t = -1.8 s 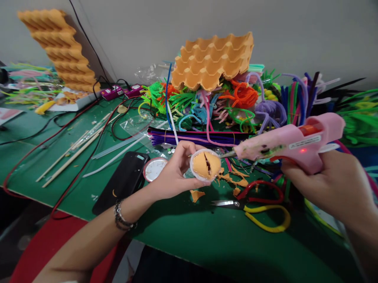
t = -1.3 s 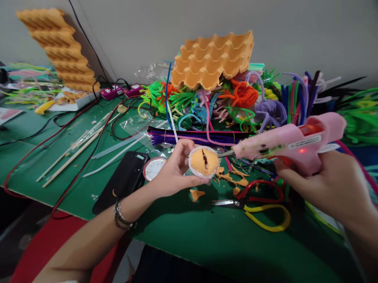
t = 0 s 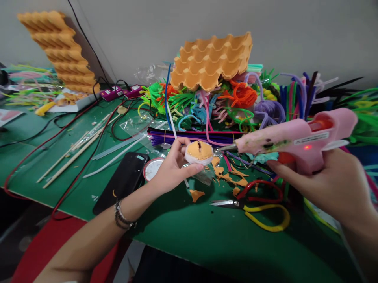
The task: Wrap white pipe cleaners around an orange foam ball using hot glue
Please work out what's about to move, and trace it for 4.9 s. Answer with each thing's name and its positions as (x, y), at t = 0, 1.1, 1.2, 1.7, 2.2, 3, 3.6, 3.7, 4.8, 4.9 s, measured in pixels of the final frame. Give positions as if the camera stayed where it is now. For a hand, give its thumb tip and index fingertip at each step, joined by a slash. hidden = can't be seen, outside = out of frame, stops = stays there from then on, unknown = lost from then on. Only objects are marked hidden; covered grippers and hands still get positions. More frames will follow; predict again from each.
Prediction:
pink hot glue gun: (300, 141) (225, 160) (226, 162) (219, 188) stops
orange foam ball with white wrapping: (199, 153) (178, 134) (179, 134) (205, 130) (246, 139) (269, 142) (269, 146) (269, 147) (268, 150) (267, 150)
white pipe cleaner: (335, 145) (238, 165) (244, 161) (359, 149) (350, 136) (307, 149) (300, 152) (300, 152) (307, 148) (308, 148)
left hand: (206, 166)/(191, 149) (177, 131)/(174, 132) (179, 131)/(175, 131) (193, 104)/(203, 138) (254, 116)/(240, 142) (285, 122)/(252, 136) (287, 126)/(251, 139) (288, 126)/(250, 139) (289, 137)/(254, 143) (289, 135)/(253, 143)
right hand: (271, 157)/(307, 174) (232, 168)/(234, 164) (240, 164)/(240, 167) (333, 155)/(298, 151) outside/(368, 134) (330, 136)/(342, 152) (309, 144)/(330, 155) (305, 145)/(327, 155) (293, 145)/(320, 159) (297, 144)/(318, 157)

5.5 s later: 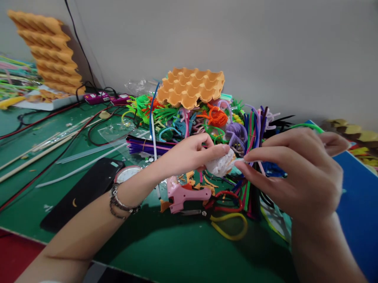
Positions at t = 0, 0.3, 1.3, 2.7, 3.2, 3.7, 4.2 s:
orange foam ball with white wrapping: (221, 161) (221, 161) (224, 162) (230, 160) (228, 165) (222, 163) (216, 160)
white pipe cleaner: (239, 160) (238, 160) (237, 157) (241, 157) (245, 156) (238, 155) (234, 149)
left hand: (233, 150)/(214, 155) (232, 149)/(212, 155) (229, 142)/(217, 158) (232, 166)/(230, 151) (228, 168)/(231, 154) (224, 166)/(226, 152) (211, 154)/(223, 151)
right hand: (239, 157)/(248, 165) (238, 158)/(249, 167) (241, 154)/(247, 159) (247, 153)/(251, 163) (258, 152)/(255, 157) (246, 155)/(250, 163) (241, 155)/(244, 159)

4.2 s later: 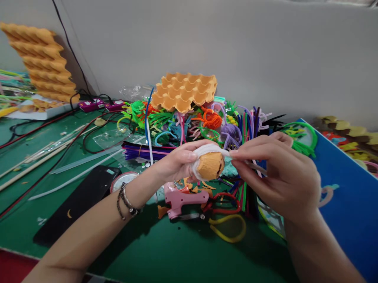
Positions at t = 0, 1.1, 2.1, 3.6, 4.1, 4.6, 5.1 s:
orange foam ball with white wrapping: (209, 164) (209, 153) (206, 155) (209, 161) (222, 177) (212, 159) (212, 154)
white pipe cleaner: (224, 152) (230, 144) (227, 146) (226, 151) (230, 153) (228, 146) (226, 146)
left hand: (203, 159)/(216, 153) (193, 146)/(218, 139) (196, 151)/(217, 146) (204, 167)/(230, 155) (179, 143)/(211, 135) (192, 146)/(192, 148) (193, 150)/(191, 154)
right hand: (232, 157)/(234, 162) (238, 150)/(236, 155) (237, 150)/(235, 154) (236, 153)/(232, 157) (240, 153)/(236, 157) (238, 147)/(234, 152) (235, 148)/(232, 153)

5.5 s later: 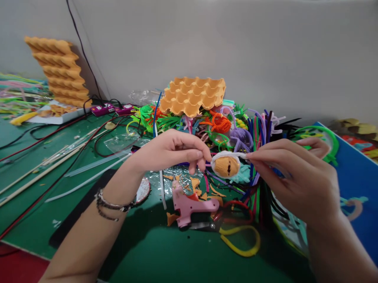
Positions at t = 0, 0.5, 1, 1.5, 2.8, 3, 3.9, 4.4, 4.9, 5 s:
orange foam ball with white wrapping: (226, 165) (225, 167) (226, 165) (227, 165) (226, 166) (226, 166) (225, 166) (222, 164) (219, 159) (220, 159)
left hand: (204, 158)/(209, 164) (201, 139)/(202, 150) (205, 144)/(202, 148) (200, 138)/(196, 152) (210, 157)/(207, 155) (207, 149)/(202, 155) (220, 162)/(233, 157) (217, 166)/(227, 156) (216, 164)/(225, 151) (215, 167)/(225, 152)
right hand: (252, 157)/(247, 162) (251, 157)/(248, 162) (255, 155)/(251, 160) (257, 154)/(253, 161) (257, 155)/(255, 161) (259, 156)/(255, 162) (259, 156)/(258, 163) (258, 157)/(256, 163) (257, 157)/(252, 161) (256, 158)/(252, 161)

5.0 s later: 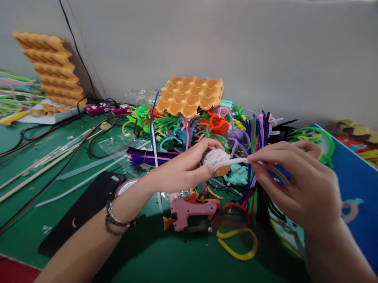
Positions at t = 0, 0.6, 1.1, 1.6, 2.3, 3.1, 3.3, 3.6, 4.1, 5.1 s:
orange foam ball with white wrapping: (217, 163) (221, 166) (231, 177) (232, 173) (231, 173) (230, 174) stops
white pipe cleaner: (238, 160) (236, 169) (247, 164) stops
left hand: (212, 170)/(222, 155) (211, 176)/(225, 156) (208, 154)/(214, 154) (203, 153)/(203, 157) (206, 161)/(204, 160) (206, 156)/(197, 157) (202, 152)/(194, 154) (198, 154)/(191, 152) (199, 160)/(191, 157) (209, 167)/(196, 164)
right hand: (253, 162)/(249, 165) (244, 167)/(244, 172) (254, 164)/(255, 170) (255, 162)/(256, 168) (253, 162)/(256, 167) stops

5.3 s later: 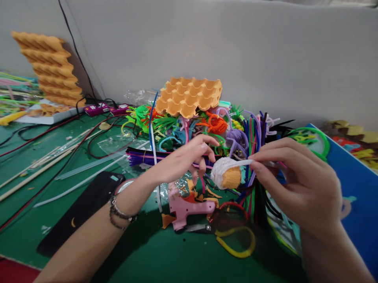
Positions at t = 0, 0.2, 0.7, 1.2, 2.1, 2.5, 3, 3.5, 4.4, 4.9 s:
orange foam ball with white wrapping: (227, 174) (228, 176) (225, 172) (223, 168) (221, 164) (219, 164) (218, 165) (218, 165) (221, 168) (221, 169)
white pipe cleaner: (245, 163) (245, 162) (242, 164) (241, 166) (232, 172) (230, 171) (230, 169) (235, 167) stops
left hand: (213, 147)/(218, 149) (227, 164)/(239, 176) unknown
right hand: (250, 162)/(251, 167) (250, 161)/(253, 168) (248, 162)/(249, 169) (248, 161)/(251, 171) (236, 166)/(241, 173) (234, 165)/(239, 171) (232, 165)/(236, 172) (229, 165)/(234, 167) (240, 167)/(241, 171) (239, 169)/(242, 175)

